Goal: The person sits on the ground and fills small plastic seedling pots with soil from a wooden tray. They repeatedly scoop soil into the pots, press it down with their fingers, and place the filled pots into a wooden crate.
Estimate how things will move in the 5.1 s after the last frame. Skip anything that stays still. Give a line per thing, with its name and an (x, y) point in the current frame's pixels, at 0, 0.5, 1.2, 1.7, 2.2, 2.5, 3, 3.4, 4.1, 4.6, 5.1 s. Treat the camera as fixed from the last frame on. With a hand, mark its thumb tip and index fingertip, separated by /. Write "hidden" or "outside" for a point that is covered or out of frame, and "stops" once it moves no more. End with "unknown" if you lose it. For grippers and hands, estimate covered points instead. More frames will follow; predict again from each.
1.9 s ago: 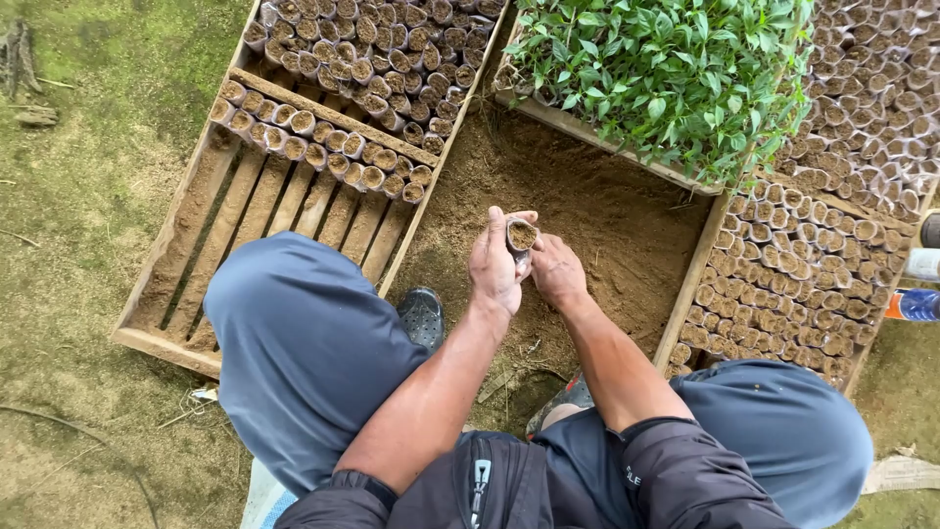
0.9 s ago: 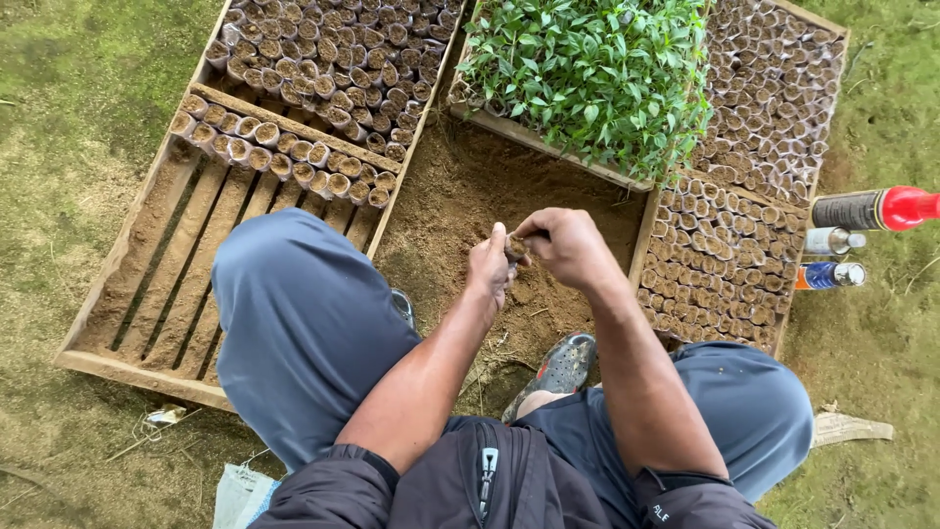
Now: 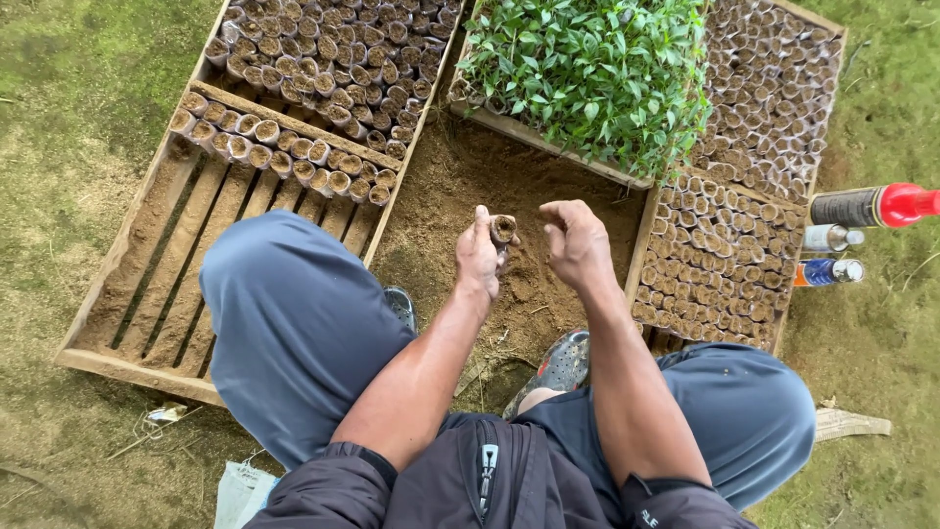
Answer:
small plastic seedling pot: (502, 231) (491, 219) (511, 227) (515, 232) (528, 250) (525, 248) (532, 244) (527, 249) (497, 220) (493, 214) (416, 118)
left hand: (478, 206)/(505, 222) (463, 203)/(494, 214) (483, 209)/(514, 226) (488, 206)/(514, 229) (503, 203)/(519, 242) (493, 207)/(516, 247) (522, 227)/(521, 230) (523, 246)/(515, 234) (487, 202)/(485, 206) (484, 199)/(479, 203) (410, 99)/(433, 107)
right hand: (548, 228)/(541, 209) (505, 273)/(523, 256) (536, 228)/(528, 219) (545, 231)/(532, 217) (528, 261)/(517, 233) (522, 265)/(521, 236) (526, 254)/(528, 233) (516, 256)/(517, 234) (491, 254)/(500, 232) (492, 244)/(490, 241) (693, 200)/(693, 206)

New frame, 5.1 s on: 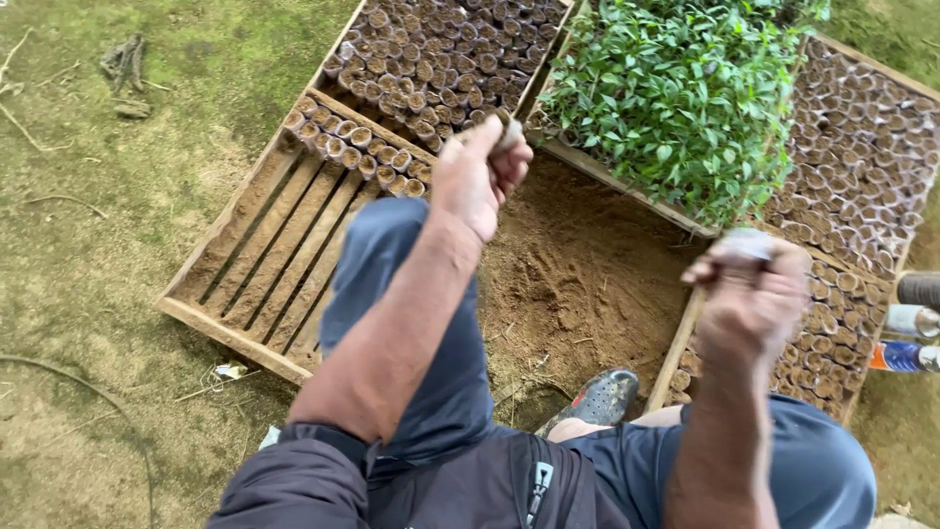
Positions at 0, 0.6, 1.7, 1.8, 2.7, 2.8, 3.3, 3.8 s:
small plastic seedling pot: (502, 132) (316, 179) (307, 137) stops
small plastic seedling pot: (745, 247) hidden (762, 295) (755, 291) (734, 287) (731, 282) (701, 254) (728, 225)
left hand: (496, 122)/(514, 131) (313, 184)/(317, 183) (301, 161)/(302, 162) (298, 160)/(308, 159) (284, 156)/(303, 160) (285, 161)/(298, 168) (432, 178)/(425, 176) (825, 177)/(781, 160)
right hand: (741, 243)/(741, 248) (880, 287)/(856, 293) (753, 293)/(753, 299) (748, 291)/(753, 294) (735, 286)/(743, 287) (731, 284)/(738, 284) (699, 261)/(699, 246) (722, 226)/(719, 226)

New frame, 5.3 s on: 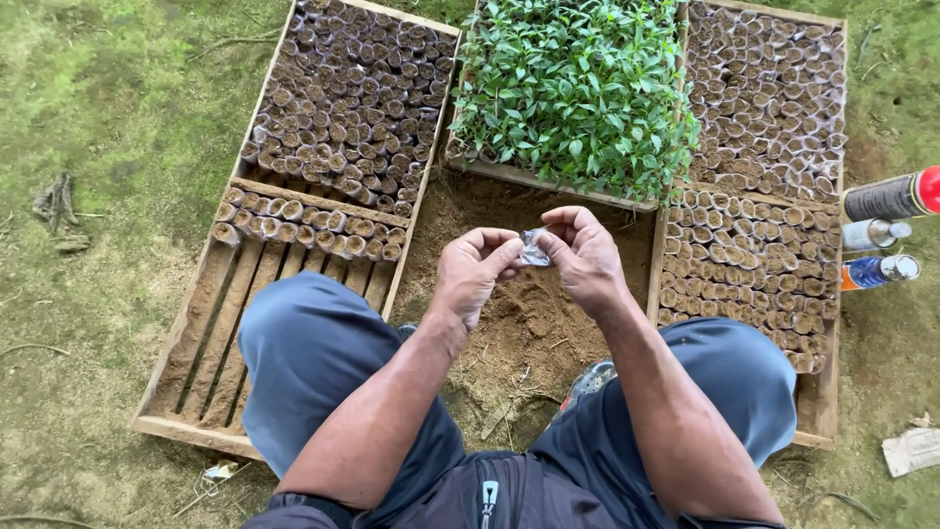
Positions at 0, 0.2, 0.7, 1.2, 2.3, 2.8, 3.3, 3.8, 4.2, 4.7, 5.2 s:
small plastic seedling pot: (533, 247) (531, 252) (521, 235) (525, 247) (507, 253) (507, 256) (507, 253) (483, 240) (468, 251) (462, 257) (469, 252)
left hand: (518, 243)/(513, 238) (522, 249)/(517, 242) (512, 240)/(497, 229) (509, 245)/(493, 234) (489, 231)/(508, 227) (487, 226)/(518, 230) (493, 232)/(513, 231) (457, 228)/(480, 224) (443, 239)/(466, 231) (440, 246)/(461, 240) (447, 240)/(467, 235)
right hand: (541, 233)/(545, 215) (533, 239)/(538, 222) (515, 254)/(530, 227) (551, 241)/(540, 232) (509, 271)/(509, 252) (515, 262)/(512, 250) (510, 269)/(515, 250) (522, 286)/(535, 258) (491, 325)/(526, 289) (495, 268)/(513, 239) (488, 294)/(485, 268)

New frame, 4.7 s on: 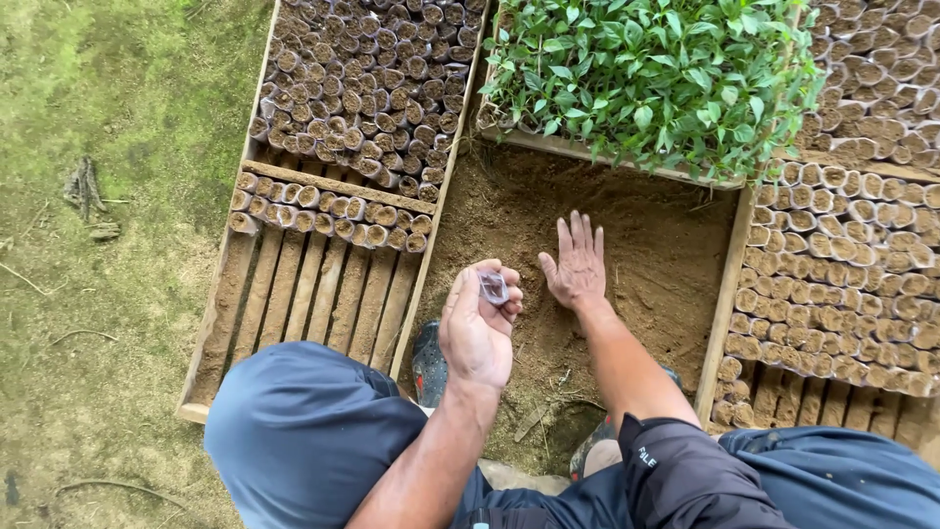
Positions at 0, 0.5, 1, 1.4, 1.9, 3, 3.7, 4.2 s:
small plastic seedling pot: (493, 287) (502, 280) (516, 303) (518, 308) (519, 305) (535, 299) (537, 301) (521, 303)
left hand: (465, 272)/(492, 264) (474, 264)/(501, 256) (491, 283)/(518, 282) (501, 286)/(523, 291) (497, 284)/(519, 286) (508, 281)/(532, 288) (507, 277)/(530, 285) (498, 271)/(523, 276)
right hand: (538, 255)/(562, 219) (529, 288)/(526, 256) (547, 298)/(547, 286) (554, 314)/(560, 294) (562, 307)/(565, 296) (534, 325)/(523, 320) (537, 314)/(513, 309) (518, 338)/(518, 334)

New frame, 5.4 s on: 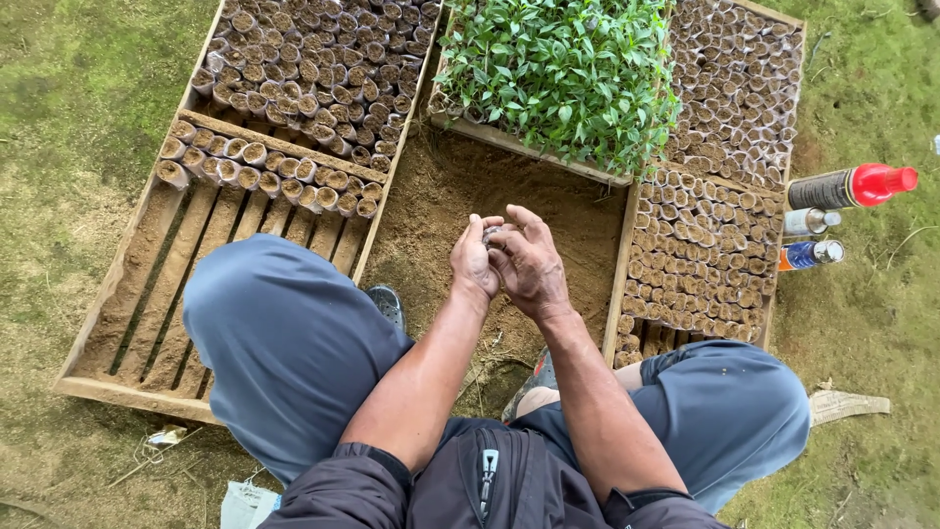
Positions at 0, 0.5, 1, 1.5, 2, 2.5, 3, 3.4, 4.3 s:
small plastic seedling pot: (492, 237) (468, 239) (463, 232) (469, 237) (472, 241) (487, 237) (497, 249) stops
left hand: (466, 214)/(494, 221) (436, 221)/(463, 221) (432, 217)/(458, 215) (441, 220)/(466, 220) (424, 226)/(467, 225) (441, 222)/(485, 216) (448, 222)/(501, 230) (454, 220)/(505, 236) (457, 219)/(502, 236)
right hand: (489, 250)/(491, 239) (517, 285)/(535, 262) (497, 271)/(506, 255) (475, 262)/(484, 252) (488, 268)/(489, 266) (526, 221)/(524, 215) (525, 237)/(518, 231) (517, 252)/(505, 256) (508, 236)/(498, 236)

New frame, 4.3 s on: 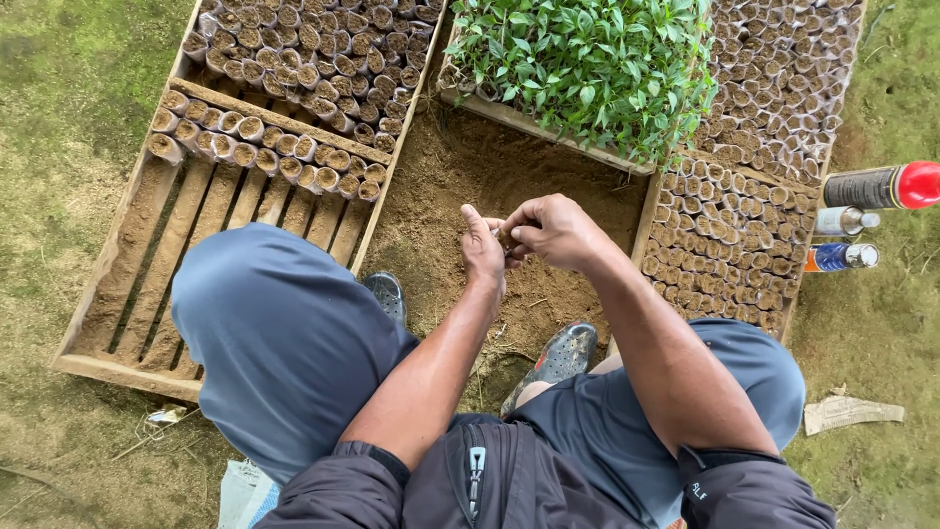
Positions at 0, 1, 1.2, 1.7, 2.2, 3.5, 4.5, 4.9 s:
left hand: (460, 209)/(507, 229) (466, 204)/(514, 226) (475, 209)/(511, 227) (487, 206)/(512, 227) (492, 207)/(512, 233) (465, 202)/(505, 219) (484, 206)/(494, 202) (470, 205)/(489, 205)
right hand: (513, 234)/(503, 233) (516, 230)/(523, 231) (523, 222)/(530, 227) (526, 224)/(530, 229) (521, 232)/(524, 228) (514, 247)/(515, 242) (504, 244)/(511, 225) (501, 236)/(502, 241)

